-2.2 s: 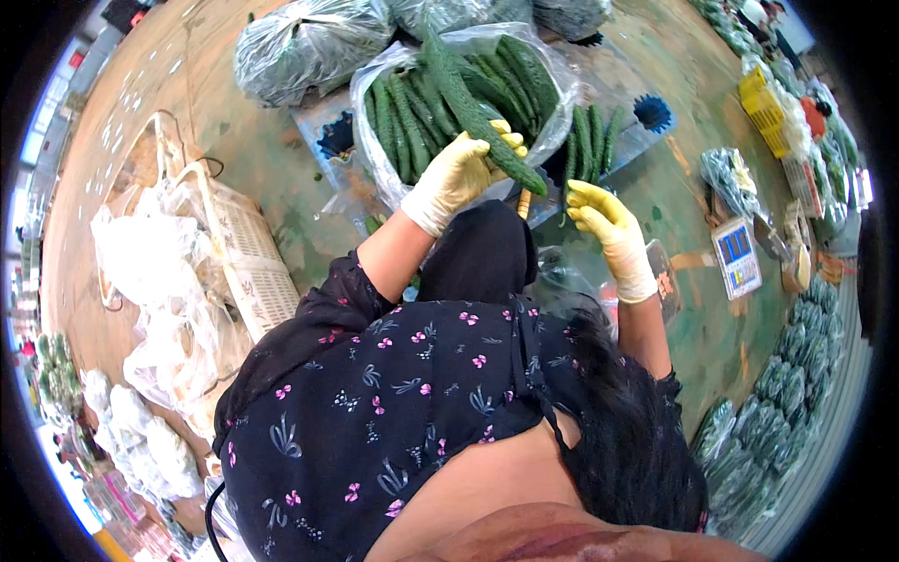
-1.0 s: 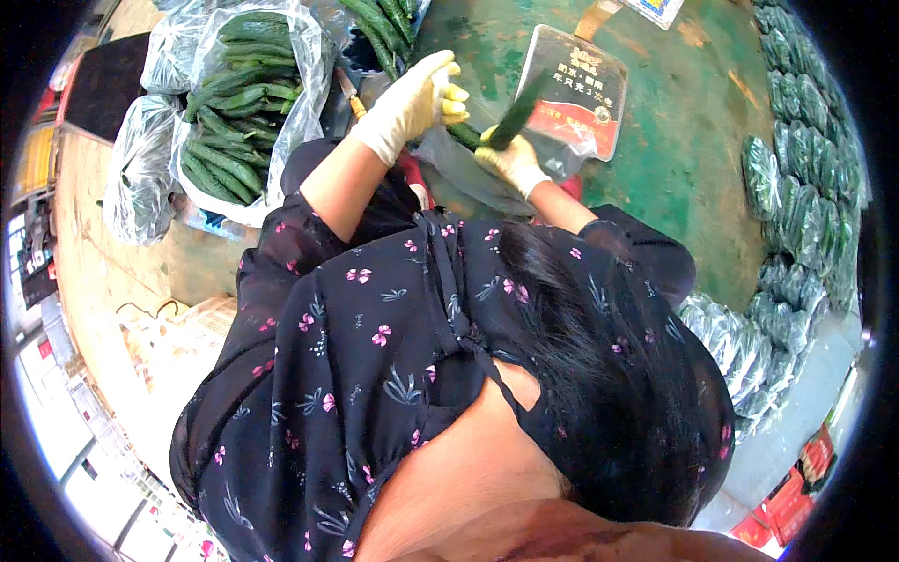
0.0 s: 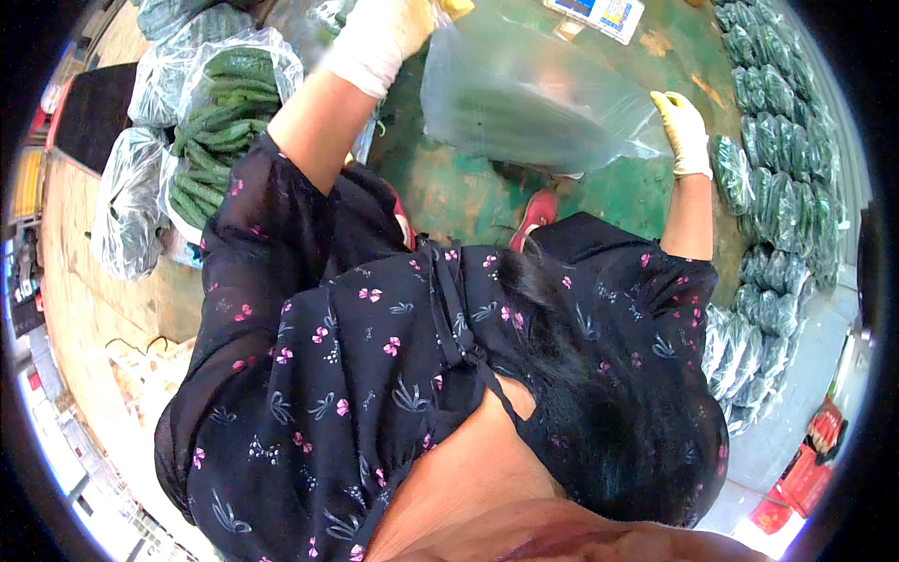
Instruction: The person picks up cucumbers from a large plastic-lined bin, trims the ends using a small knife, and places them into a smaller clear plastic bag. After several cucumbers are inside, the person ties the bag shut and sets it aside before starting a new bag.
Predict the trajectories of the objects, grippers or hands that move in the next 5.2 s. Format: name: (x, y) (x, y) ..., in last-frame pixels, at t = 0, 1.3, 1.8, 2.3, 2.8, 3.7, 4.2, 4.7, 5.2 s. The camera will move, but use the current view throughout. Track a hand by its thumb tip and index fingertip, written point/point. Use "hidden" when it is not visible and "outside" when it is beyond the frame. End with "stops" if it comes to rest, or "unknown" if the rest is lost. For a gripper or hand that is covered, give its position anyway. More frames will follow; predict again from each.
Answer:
long green cucumber: hidden hidden hidden hidden (221, 191) (570, 17) (545, 97) hidden hidden
small clear bag of cucumbers: (531, 105) (560, 107) (527, 106) (527, 106) (527, 106) (527, 106) (543, 118) (542, 111) (541, 104)
left hand: outside (495, 75)/(485, 69) (260, 155)/(263, 154) (270, 141)/(279, 149) (247, 172)/(267, 169) (451, 101)/(429, 88) (495, 48)/(502, 54) (508, 48)/(514, 54) (516, 76)/(495, 66)
right hand: (650, 95)/(657, 99) (648, 107)/(655, 96) (599, 91)/(602, 81) (553, 79)/(555, 67) (489, 69)/(483, 59) (550, 57)/(554, 31) (576, 124)/(573, 101) (585, 106)/(588, 87) (588, 119)/(633, 88)

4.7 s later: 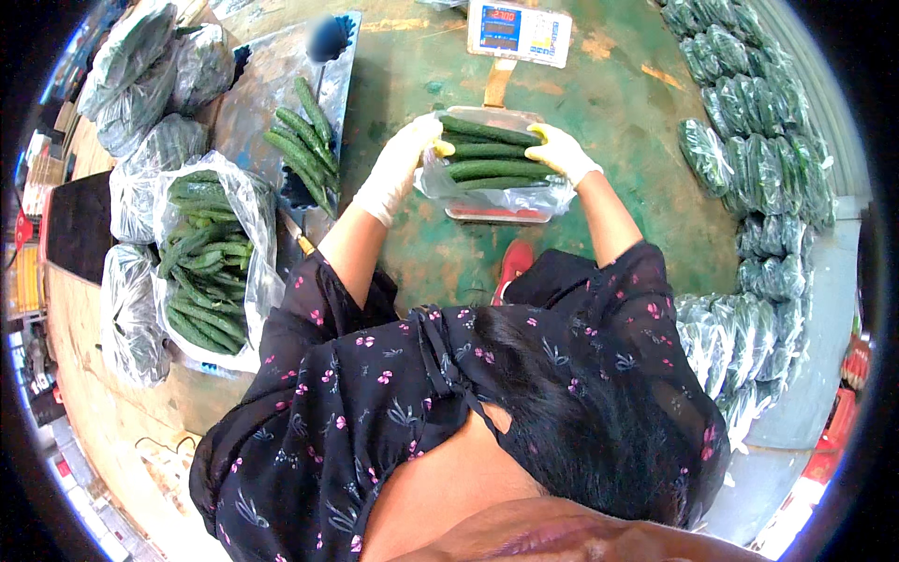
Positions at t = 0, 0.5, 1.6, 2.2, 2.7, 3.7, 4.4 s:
small clear bag of cucumbers: (494, 166) (491, 158) (359, 410) (333, 491) (317, 469) (318, 423) (331, 359)
left hand: (436, 124)/(447, 124) (454, 147)/(434, 139) unknown
right hand: (535, 150)/(534, 127) (539, 164)/(578, 116) unknown

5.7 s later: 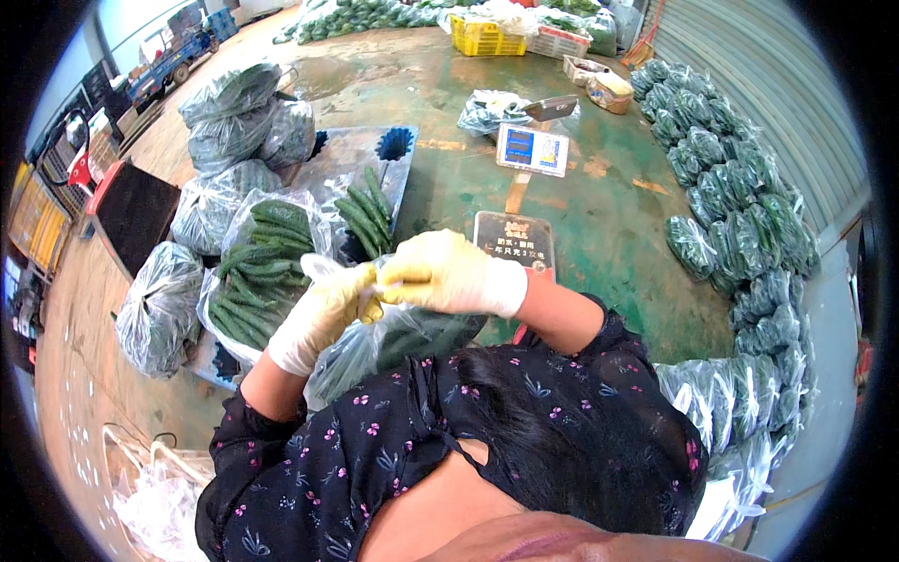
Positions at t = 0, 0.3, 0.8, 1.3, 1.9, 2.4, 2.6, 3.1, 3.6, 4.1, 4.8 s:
small clear bag of cucumbers: (393, 337) (402, 330) (394, 333) (408, 325) (456, 309) (673, 316) (690, 366) (685, 407) (682, 408) (724, 385) (783, 382)
left hand: (370, 270)/(389, 288) (398, 285)/(401, 265) (366, 309)/(361, 307) (359, 317)/(345, 339) (472, 210)/(481, 219) (492, 243)/(497, 250) (490, 242)/(490, 250) (565, 257)/(561, 263) (574, 270)/(567, 276) (578, 263)/(570, 269) (584, 263)/(576, 270)
right hand: (391, 301)/(384, 284) (381, 225)/(358, 241) (341, 268)/(332, 259) (409, 296)/(387, 262) (471, 264)/(471, 251) (707, 311)/(710, 305) (724, 369)/(726, 364) (689, 425)/(698, 426) (697, 422)/(697, 427) (753, 394)/(751, 400) (751, 338)/(758, 330)

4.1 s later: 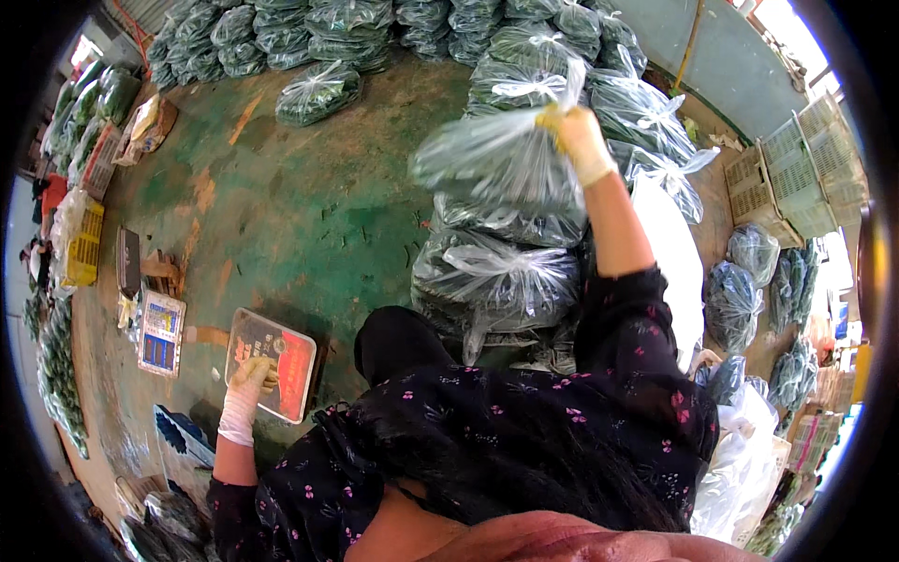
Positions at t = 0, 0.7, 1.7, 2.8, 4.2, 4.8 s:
small clear bag of cucumbers: (499, 162) (555, 47) hidden hidden hidden hidden
left hand: (265, 362)/(273, 366) (261, 373)/(271, 374) outside (281, 460)/(289, 452) (291, 466)/(299, 459) (272, 467)/(285, 461)
right hand: (541, 115)/(548, 114) (455, 79)/(451, 61) (225, 418)/(218, 415) (538, 388)/(546, 388) (475, 380)/(480, 379) (479, 299)/(447, 280)

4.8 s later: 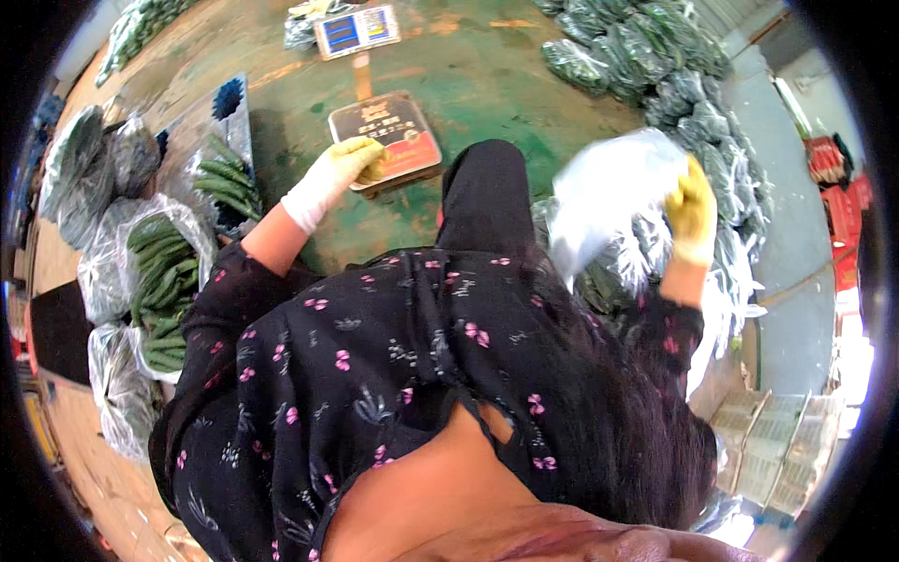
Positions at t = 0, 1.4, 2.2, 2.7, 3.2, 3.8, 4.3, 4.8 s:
empty clear plastic bag: (611, 190) (326, 172) (286, 194) (327, 174) (349, 210) (341, 212) stops
left hand: (377, 149)/(387, 160) (287, 204)/(299, 197) (269, 209)/(276, 208) (214, 243)/(226, 250) (246, 257)/(232, 245) (202, 451)/(195, 454) (196, 443)/(193, 441) (284, 170)/(283, 162)
right hand: (677, 182)/(665, 166) (314, 85)/(316, 88) (302, 165)/(312, 155) (395, 96)/(393, 81) (331, 174)/(331, 169) (349, 226)/(353, 225) (347, 225)/(347, 213) (380, 207)/(376, 191)

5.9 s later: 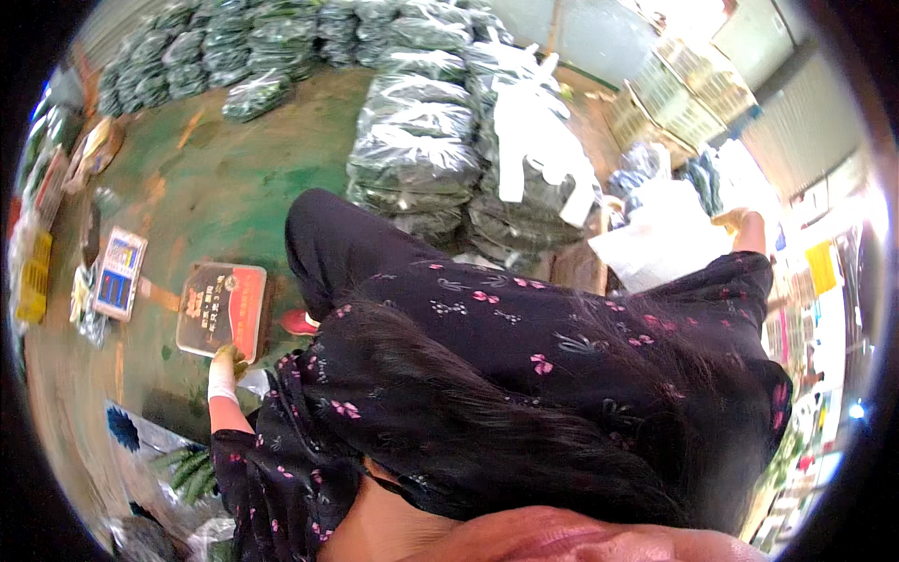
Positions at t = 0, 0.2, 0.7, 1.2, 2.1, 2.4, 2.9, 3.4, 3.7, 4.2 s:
bundle of empty plastic bags: (663, 242) (656, 238) (679, 219) (736, 182) (591, 164) (380, 176) (310, 205) (459, 115) (704, 95) hidden
empty clear plastic bag: hidden hidden hidden hidden hidden hidden (166, 170) (144, 215) (215, 240) (214, 291)
left hand: (232, 344)/(235, 345) (230, 344)/(232, 345) (230, 349)/(231, 352) (226, 353)/(227, 358) (226, 285)/(230, 256) (218, 115)/(242, 104) (110, 200)/(116, 186) (80, 299)/(94, 283) (196, 284)/(198, 283) (154, 316)/(166, 304)
right hand: (707, 253)/(712, 256) (696, 297)/(699, 299) (744, 217)/(749, 214) (808, 149)/(810, 161) unknown

